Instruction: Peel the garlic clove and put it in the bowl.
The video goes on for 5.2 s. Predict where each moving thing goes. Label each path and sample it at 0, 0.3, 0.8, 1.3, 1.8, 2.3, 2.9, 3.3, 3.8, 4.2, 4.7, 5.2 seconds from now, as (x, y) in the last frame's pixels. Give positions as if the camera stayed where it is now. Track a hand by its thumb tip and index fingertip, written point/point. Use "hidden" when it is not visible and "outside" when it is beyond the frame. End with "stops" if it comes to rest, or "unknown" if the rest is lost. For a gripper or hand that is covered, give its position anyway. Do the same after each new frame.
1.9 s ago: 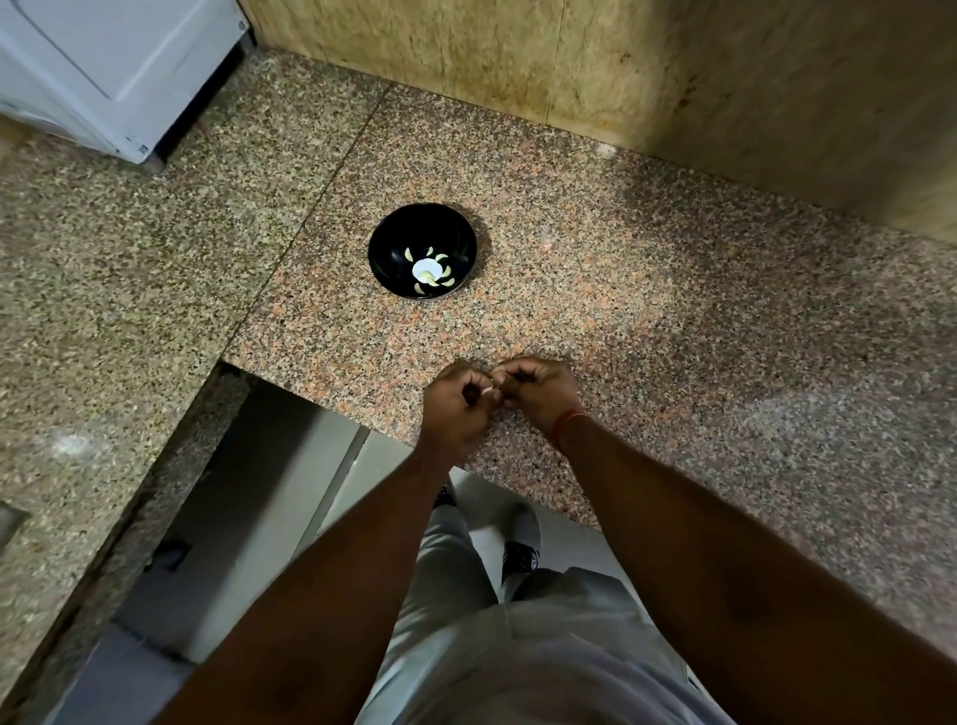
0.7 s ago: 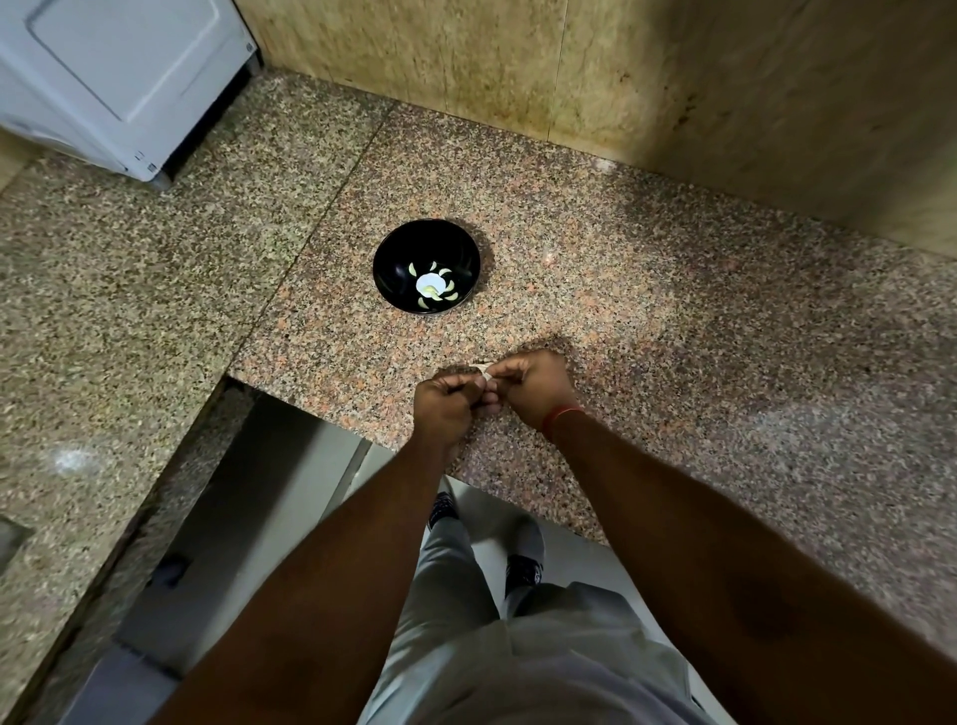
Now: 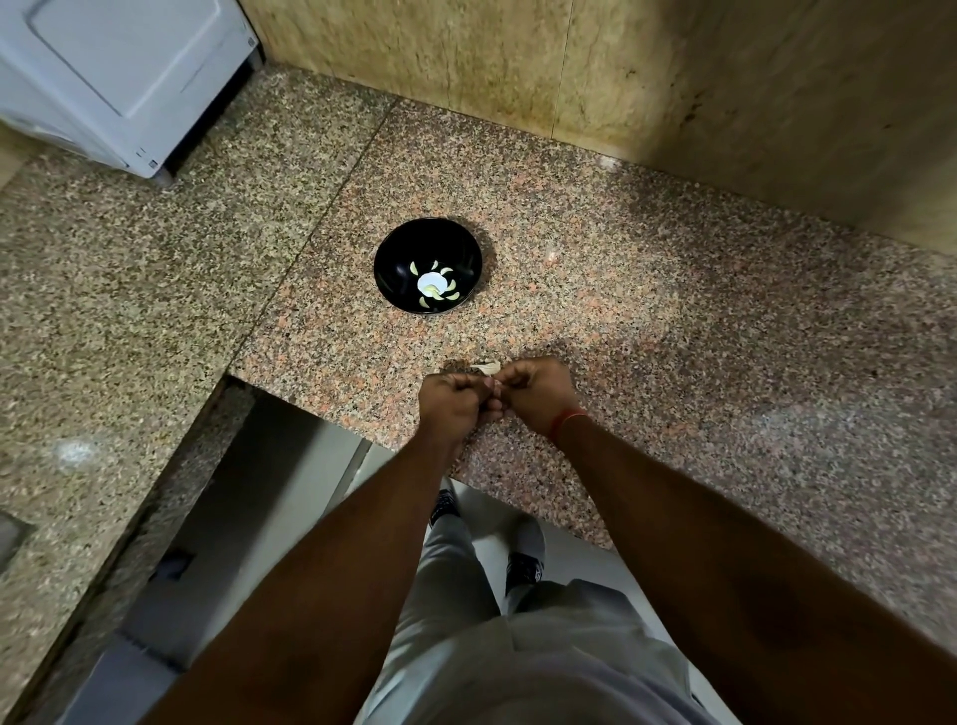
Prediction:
garlic clove: (495, 384) (499, 383) (498, 381) (498, 376) (496, 383) (503, 376) (500, 379) (501, 386) (502, 394) (504, 401) (518, 411) (507, 422)
left hand: (488, 386)/(489, 395) (491, 385)/(490, 393) (489, 399)/(492, 399) (492, 389)/(495, 392) (487, 397)/(492, 397) (493, 387)/(497, 392) (486, 381)/(493, 393) (474, 371)/(478, 386) (489, 385)/(492, 398) (495, 416)/(509, 416) (508, 431)/(512, 423) (496, 431)/(502, 432)
right hand: (501, 394)/(500, 395) (502, 393)/(502, 393) (508, 397)/(496, 388) (504, 389)/(497, 382) (499, 394)/(492, 398) (506, 385)/(499, 383) (497, 386)/(494, 386) (506, 375)/(498, 367) (511, 385)/(505, 391) (511, 410)/(502, 410) (528, 419)/(527, 434) (519, 424)/(516, 438)

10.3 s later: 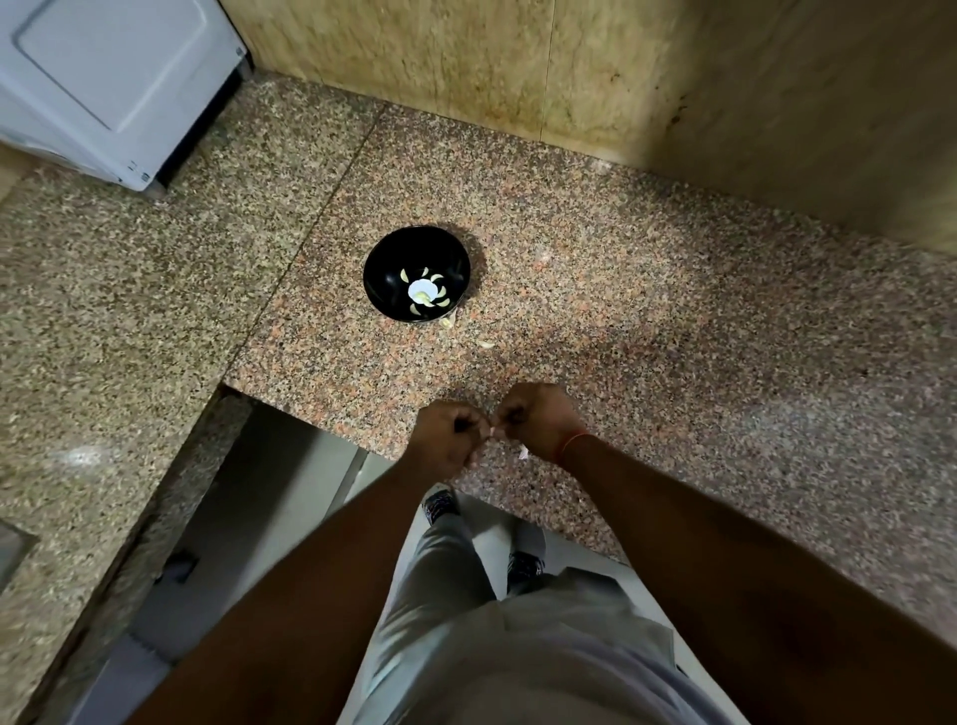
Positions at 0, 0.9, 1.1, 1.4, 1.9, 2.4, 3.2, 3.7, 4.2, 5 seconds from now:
garlic clove: (493, 429) (490, 392) (492, 387) (491, 384) (484, 381) (484, 381) (489, 379) (488, 381) (485, 381) (518, 376)
left hand: (483, 433)/(486, 437) (466, 400)/(470, 405) (474, 400)/(476, 397) (483, 399)/(489, 394) (482, 392)/(481, 392) (475, 384)/(477, 386) (478, 390)/(480, 386) (480, 396)/(480, 383) (478, 397)/(483, 382) (466, 398)/(471, 398)
right hand: (506, 433)/(500, 428) (497, 405)/(492, 394) (498, 399)/(493, 387) (500, 395)/(494, 383) (489, 394)/(486, 382) (492, 390)/(491, 383) (502, 390)/(495, 375) (500, 391)/(493, 376) (500, 390)/(493, 377) (528, 383)/(522, 370)

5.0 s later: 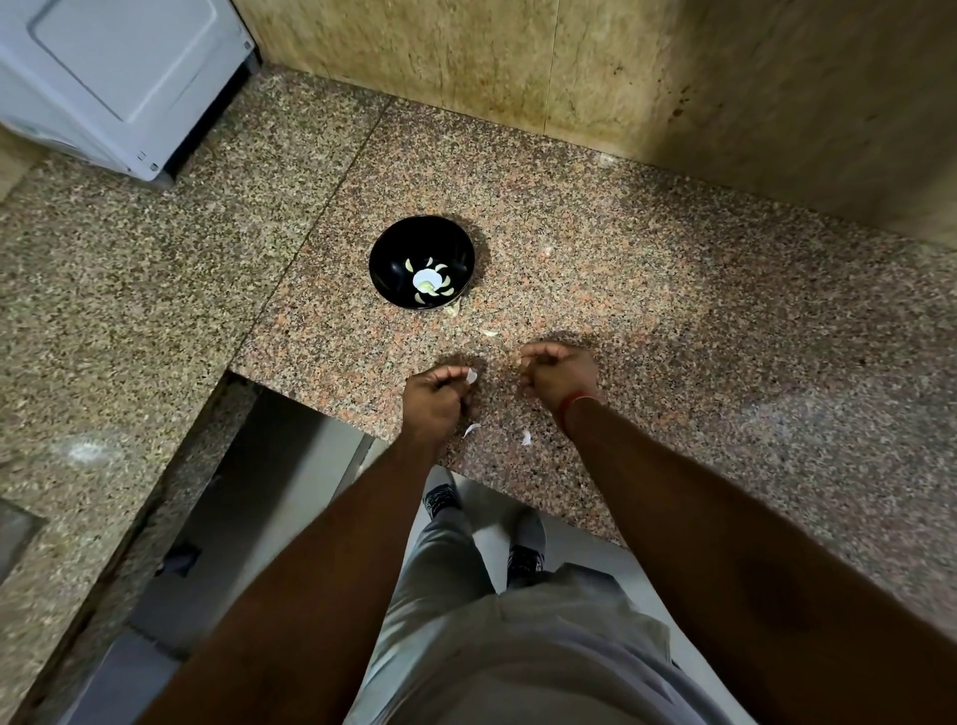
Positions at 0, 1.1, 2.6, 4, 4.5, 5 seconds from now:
white scrap of garlic skin: (471, 375) (434, 437) outside hidden hidden hidden
left hand: (470, 384)/(475, 384) (428, 451)/(435, 447) outside outside (307, 537)/(322, 515) (493, 411)/(490, 390)
right hand: (531, 370)/(526, 357) (463, 454)/(453, 461) (234, 720)/outside outside/(134, 716) (339, 536)/(320, 497) (556, 391)/(518, 373)

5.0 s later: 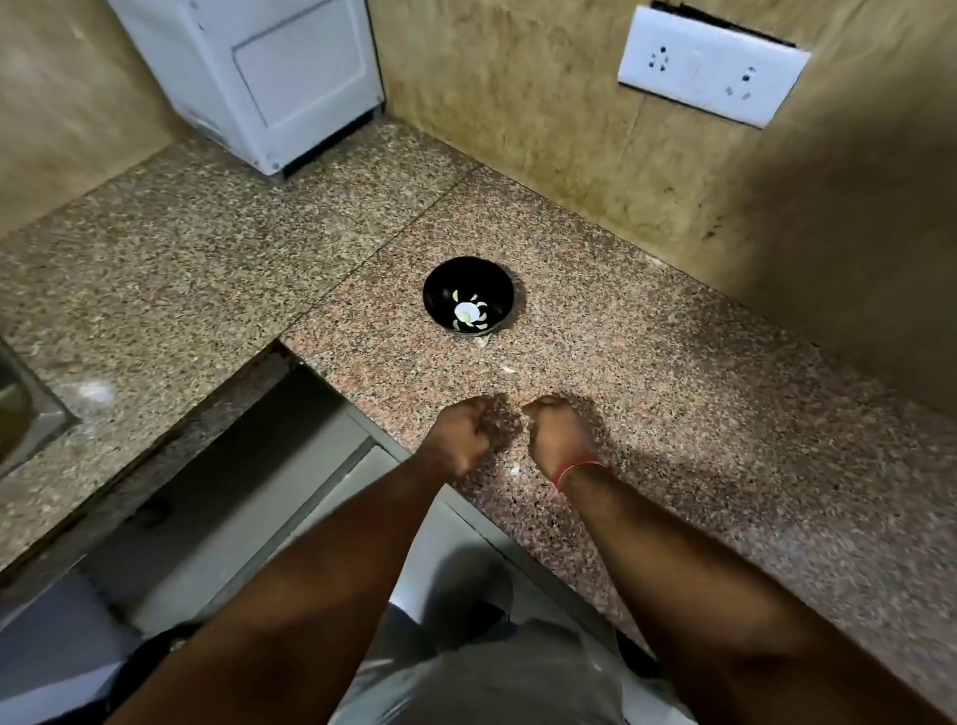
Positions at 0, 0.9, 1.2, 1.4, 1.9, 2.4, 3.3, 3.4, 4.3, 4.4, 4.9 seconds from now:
garlic clove: (526, 410) (473, 315) (477, 329) stops
small whitish garlic clove: (514, 469) (514, 469) (514, 469) (514, 469) (503, 451) (492, 430) (492, 422) (492, 419) (489, 426) stops
left hand: (494, 430)/(497, 413) (460, 385)/(464, 364) (456, 380)/(464, 367) (470, 413)/(480, 407) (491, 455)/(507, 453) (486, 441)/(485, 442) (475, 432)/(483, 436) (476, 427)/(480, 442) (476, 429)/(481, 437) stops
right hand: (553, 431)/(524, 407) (484, 317)/(470, 302) (492, 320)/(480, 308) (505, 392)/(491, 389) (519, 462)/(515, 469) (504, 444)/(497, 427) (500, 425)/(502, 412) (502, 424)/(502, 412) stops

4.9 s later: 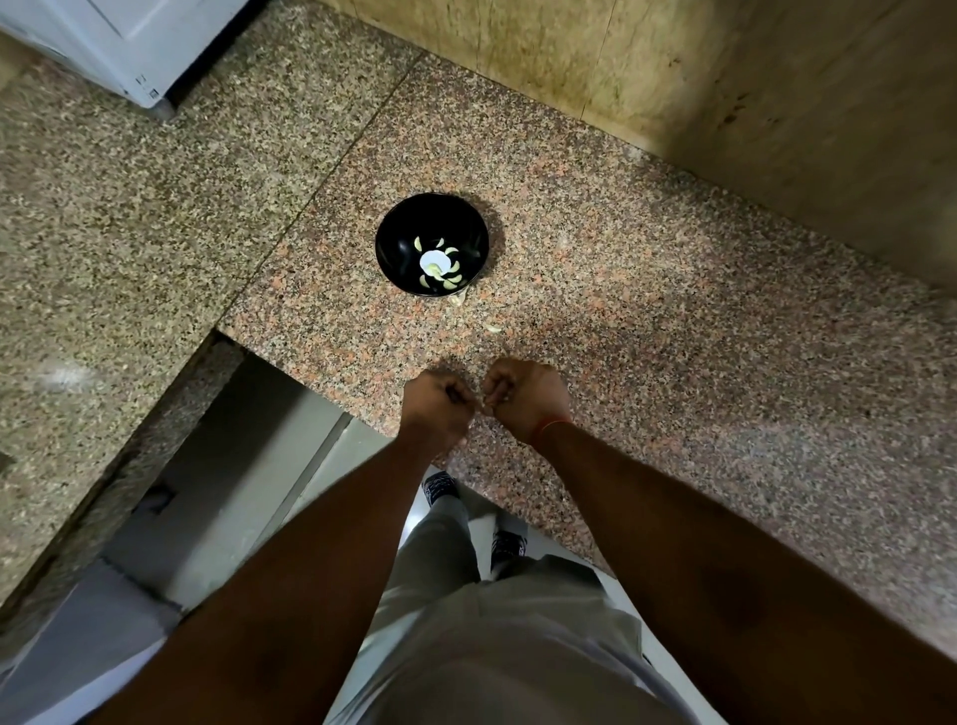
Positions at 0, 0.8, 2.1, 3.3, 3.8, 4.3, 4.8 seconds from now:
small whitish garlic clove: (480, 401) (490, 397) (511, 398) (504, 410) (503, 416) (500, 415) (498, 396)
left hand: (467, 411)/(473, 410) (478, 408)/(487, 414) (511, 411)/(513, 408) (490, 417)/(494, 423) (491, 419)/(495, 429) (502, 419)/(493, 426) (491, 404)/(491, 411)
right hand: (501, 396)/(489, 388) (501, 406)/(494, 399) (520, 406)/(510, 401) (525, 408)/(519, 401) (517, 421)/(516, 409) (511, 420)/(504, 408) (505, 402)/(500, 391)

